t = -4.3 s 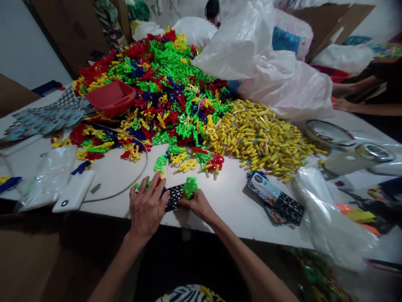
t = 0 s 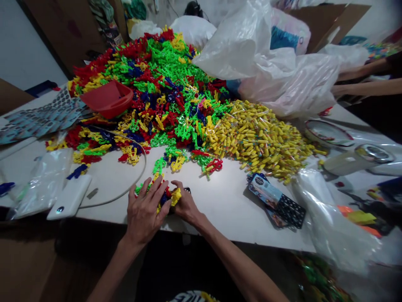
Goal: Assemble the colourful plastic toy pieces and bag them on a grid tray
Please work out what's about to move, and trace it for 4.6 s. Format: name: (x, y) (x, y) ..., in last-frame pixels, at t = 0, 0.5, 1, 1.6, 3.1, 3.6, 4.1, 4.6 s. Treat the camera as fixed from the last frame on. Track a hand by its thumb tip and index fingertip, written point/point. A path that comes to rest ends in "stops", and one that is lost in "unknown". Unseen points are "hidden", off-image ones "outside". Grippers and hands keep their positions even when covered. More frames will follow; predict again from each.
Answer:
red plastic toy piece: (214, 166) (214, 166) (217, 164) (196, 188) hidden hidden hidden hidden
green plastic toy piece: hidden (203, 164) (203, 164) (203, 164) (196, 177) (180, 184) hidden hidden
green plastic toy piece: hidden hidden hidden hidden (204, 162) (204, 162) (205, 160) (187, 180)
left hand: (167, 201)/(168, 182) (167, 199)/(175, 188) (167, 197)/(172, 189) (168, 197)/(173, 189) (170, 202)/(173, 189) (170, 203)/(173, 188) (173, 204)/(176, 184) (173, 204)/(175, 184)
right hand: (171, 204)/(170, 183) (176, 204)/(175, 183) (211, 171)/(212, 176) (204, 194)/(208, 194) (210, 185)/(207, 181) (174, 194)/(173, 192) (213, 167)/(209, 165) (196, 194)/(195, 194)

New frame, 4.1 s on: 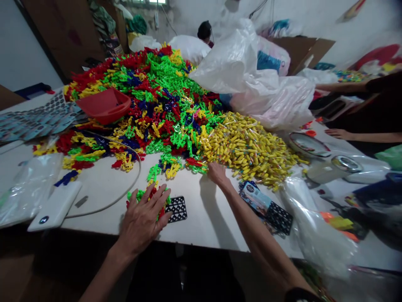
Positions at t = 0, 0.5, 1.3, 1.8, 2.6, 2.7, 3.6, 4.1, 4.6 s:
black grid tray: (165, 211) (165, 211) (165, 211) (165, 211) (153, 208) (152, 208) (154, 214) stops
green plastic toy piece: (199, 169) (182, 189) (174, 206) hidden hidden hidden hidden hidden hidden
red plastic toy piece: (194, 162) (194, 162) (194, 162) (195, 166) (171, 200) (169, 203) hidden hidden hidden
green plastic toy piece: hidden hidden hidden hidden (191, 163) (191, 163) (181, 170) (174, 184) (159, 200)
yellow plastic toy piece: (172, 170) (172, 170) (172, 170) (172, 170) (172, 170) (172, 170) (184, 181) (188, 178) (188, 178)
left hand: (168, 212)/(171, 192) (167, 212)/(170, 192) (169, 213)/(171, 191) (165, 205)/(168, 196) (158, 206)/(160, 194) (158, 206)/(159, 194) (161, 219)/(162, 200) (161, 217)/(163, 197) (162, 217)/(162, 188)
right hand: (207, 175)/(203, 173) (190, 203)/(189, 202) (169, 213)/(168, 210) (202, 169)/(200, 168) (162, 212)/(163, 210) (162, 213)/(162, 211) (193, 175)/(190, 174) (174, 200)/(174, 198) (165, 204)/(160, 199)

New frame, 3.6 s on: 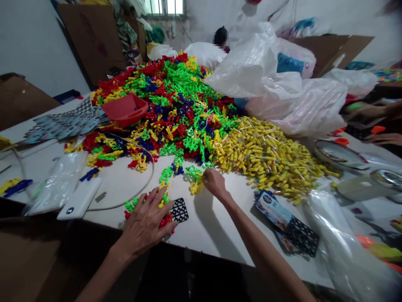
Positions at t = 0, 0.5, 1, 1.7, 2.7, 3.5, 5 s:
green plastic toy piece: (194, 174) (187, 187) (172, 202) hidden hidden hidden hidden
yellow plastic toy piece: (197, 185) (201, 183) (201, 183) (183, 193) (174, 209) hidden hidden
green plastic toy piece: hidden (209, 168) (209, 168) (209, 168) (208, 173) (182, 195) hidden
left hand: (173, 222)/(174, 203) (173, 220)/(175, 200) (175, 220)/(175, 190) (175, 219)/(175, 191) (174, 219)/(178, 200) (175, 220)/(179, 199) unknown
right hand: (206, 180)/(203, 179) (185, 204)/(185, 202) (176, 206)/(172, 201) (184, 207)/(186, 203) (214, 180)/(211, 175) (182, 218)/(181, 199) unknown

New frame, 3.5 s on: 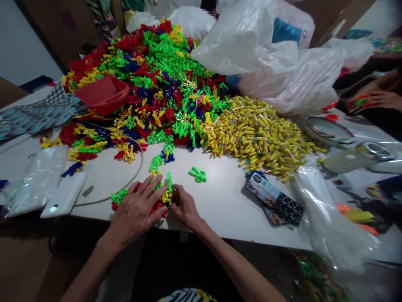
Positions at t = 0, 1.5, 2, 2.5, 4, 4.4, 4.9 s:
green plastic toy piece: (156, 164) (156, 164) (156, 164) (156, 164) (156, 164) (156, 164) (158, 173)
green plastic toy piece: (168, 148) hidden hidden hidden (179, 156) (203, 168) (203, 168)
blue plastic toy piece: (168, 157) (168, 157) (168, 157) (168, 157) (185, 164) (213, 163) (213, 163)

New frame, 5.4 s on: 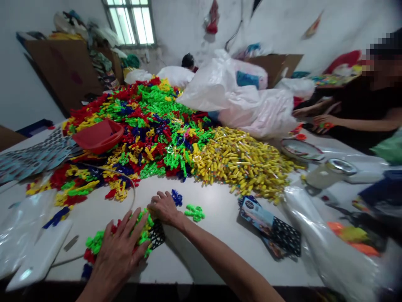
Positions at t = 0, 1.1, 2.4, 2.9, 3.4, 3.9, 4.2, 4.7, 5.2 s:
yellow plastic toy piece: hidden hidden (211, 254) (206, 242) (203, 250) stops
green plastic toy piece: (195, 213) (195, 213) (195, 213) (195, 213) (203, 213) (192, 222) (194, 225) stops
small yellow plastic peg: hidden hidden (222, 202) (222, 202) (220, 201) (209, 227) (208, 232) (208, 232) (206, 230)
right hand: (154, 208)/(153, 208) (216, 187)/(210, 181) (217, 243)/(215, 242) (214, 227)/(215, 227) (220, 206)/(218, 205) (212, 228)/(211, 223) (211, 232)/(209, 226) (211, 235)/(209, 226) (208, 231)/(211, 216)

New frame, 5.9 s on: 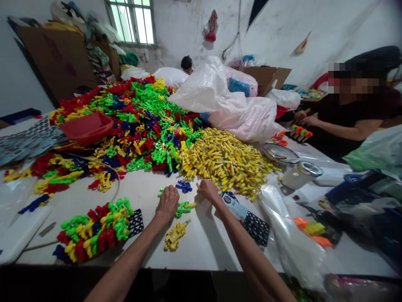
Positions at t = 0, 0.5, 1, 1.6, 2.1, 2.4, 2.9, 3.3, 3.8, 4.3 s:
green plastic toy piece: (164, 193) (171, 206) (166, 212) (172, 216) (173, 216) (171, 213) (181, 213) stops
blue plastic toy piece: (183, 186) (183, 186) (183, 186) (183, 186) (183, 186) (183, 186) (177, 189) (171, 192) (168, 210) (175, 215)
small yellow plastic peg: (199, 185) (186, 208) (182, 215) hidden hidden hidden hidden hidden hidden hidden
small yellow plastic peg: hidden hidden hidden hidden hidden hidden hidden (199, 186) (188, 213) (184, 222)
left hand: (174, 197)/(179, 192) (168, 203)/(167, 201) (175, 210)/(172, 212) (173, 211)/(173, 214) (176, 211)/(174, 215) (178, 210)/(175, 218) (181, 193)/(189, 184) (177, 189)/(176, 189) (173, 204)/(169, 203) (179, 204)/(176, 208)
right hand: (200, 190)/(198, 188) (185, 211)/(188, 208) (185, 215)/(185, 213) (181, 221)/(183, 214) (181, 222)/(183, 216) (181, 216)/(186, 204) (195, 177)/(190, 176) (200, 182)/(199, 183) (190, 211)/(188, 213) (186, 218)/(185, 218)

